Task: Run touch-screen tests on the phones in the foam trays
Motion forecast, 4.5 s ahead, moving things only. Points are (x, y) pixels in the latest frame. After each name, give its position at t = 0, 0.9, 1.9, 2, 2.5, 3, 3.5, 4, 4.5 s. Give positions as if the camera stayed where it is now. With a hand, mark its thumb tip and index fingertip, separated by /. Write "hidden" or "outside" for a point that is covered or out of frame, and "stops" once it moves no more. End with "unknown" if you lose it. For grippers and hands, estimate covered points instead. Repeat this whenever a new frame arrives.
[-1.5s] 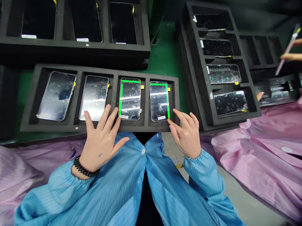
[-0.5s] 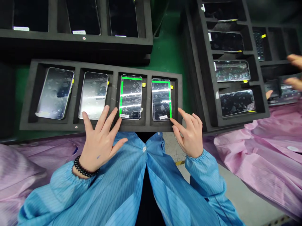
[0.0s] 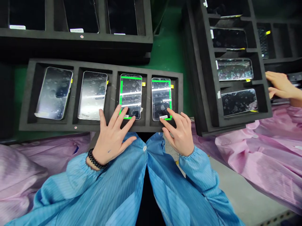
left hand: (136, 136)/(136, 118) (138, 132)/(141, 116) (145, 100)/(144, 89) (145, 96)/(145, 86) (145, 94)/(144, 81) (145, 94)/(145, 80) (135, 110)/(140, 93) (91, 94)/(95, 82) (75, 87)/(91, 81)
right hand: (164, 126)/(161, 120) (156, 125)/(154, 117) (152, 101)/(152, 93) (153, 97)/(152, 89) (153, 91)/(152, 84) (154, 91)/(152, 84) (157, 104)/(154, 96) (124, 87)/(122, 81) (124, 109)/(123, 107)

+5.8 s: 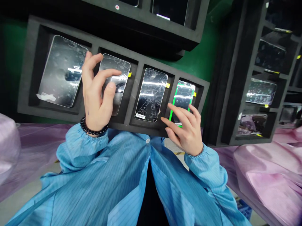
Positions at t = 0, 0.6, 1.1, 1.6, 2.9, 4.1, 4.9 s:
left hand: (114, 84)/(120, 74) (118, 86)/(125, 73) (121, 85)/(124, 69) (123, 87)/(127, 69) (130, 91)/(134, 75) (130, 91)/(133, 76) (128, 89)/(132, 81)
right hand: (166, 127)/(160, 120) (176, 134)/(169, 127) (197, 137)/(186, 130) (204, 135)/(193, 128) (194, 136)/(186, 130) (192, 134)/(184, 129) (200, 123)/(192, 118)

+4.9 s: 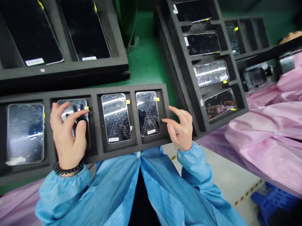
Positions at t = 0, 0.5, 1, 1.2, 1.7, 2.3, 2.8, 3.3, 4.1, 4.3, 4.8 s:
right hand: (168, 122)/(162, 120) (155, 101)/(153, 94) (153, 113)/(149, 109) (150, 121)/(147, 117) (144, 143)/(141, 138) (138, 100)/(136, 94) (146, 114)/(143, 109) (158, 135)/(154, 128) (126, 104)/(124, 98) (125, 101)/(123, 96) (119, 117)/(118, 111)

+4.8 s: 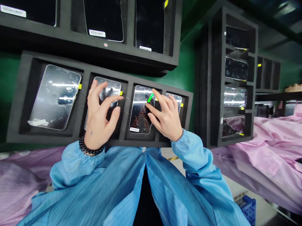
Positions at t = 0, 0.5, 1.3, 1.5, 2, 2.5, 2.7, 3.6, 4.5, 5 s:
left hand: (118, 108)/(124, 98) (117, 108)/(124, 98) (117, 109)/(123, 100) (117, 109)/(123, 100) (117, 108)/(123, 100) (117, 109)/(122, 99) (108, 130)/(118, 127) (138, 112)/(149, 97) (154, 119)/(156, 113) (150, 108)/(153, 105)
right hand: (149, 112)/(146, 106) (137, 132)/(134, 124) (136, 95)/(135, 88) (138, 104)/(137, 96) (146, 129)/(143, 120) (158, 141)/(152, 138) (190, 139)/(182, 127) (180, 118)/(178, 107) (185, 122)/(180, 118) (184, 114)/(180, 105)

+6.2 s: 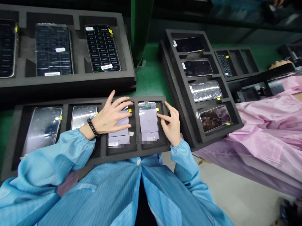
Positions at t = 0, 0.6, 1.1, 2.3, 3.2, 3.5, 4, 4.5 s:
left hand: (131, 122)/(130, 116) (130, 123)/(129, 121) (112, 136)/(118, 123) (117, 119)/(123, 106) (110, 162)/(112, 144) (109, 165)/(112, 143) (110, 163)/(112, 145) (111, 163)/(114, 144)
right hand: (164, 117)/(154, 113) (163, 120)/(155, 119) (153, 132)/(149, 123) (157, 116)/(157, 103) (149, 152)/(144, 137) (148, 153)/(145, 136) (146, 156)/(144, 139) (147, 155)/(144, 138)

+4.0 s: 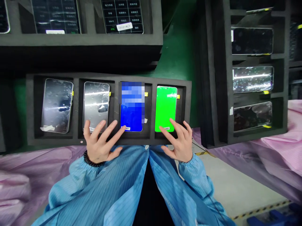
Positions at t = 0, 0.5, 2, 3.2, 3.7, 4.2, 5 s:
smartphone with white label: (166, 109) (166, 109) (164, 113) (153, 129) (154, 138) (162, 133) (161, 125)
clear protective film with yellow tab: hidden hidden (165, 114) (157, 142) (156, 161) (165, 163) (176, 144)
left hand: (122, 147)/(125, 131) (123, 146)/(127, 129) (138, 133)/(143, 111) (129, 127)/(163, 134) (126, 139)/(172, 151) (155, 128)/(183, 145) (154, 122)/(172, 120)
right hand: (159, 146)/(159, 128) (160, 146)/(159, 128) (179, 88)/(172, 94) (173, 181)/(173, 171) (176, 208)/(173, 170) (209, 126)/(182, 123) (198, 117)/(193, 131)

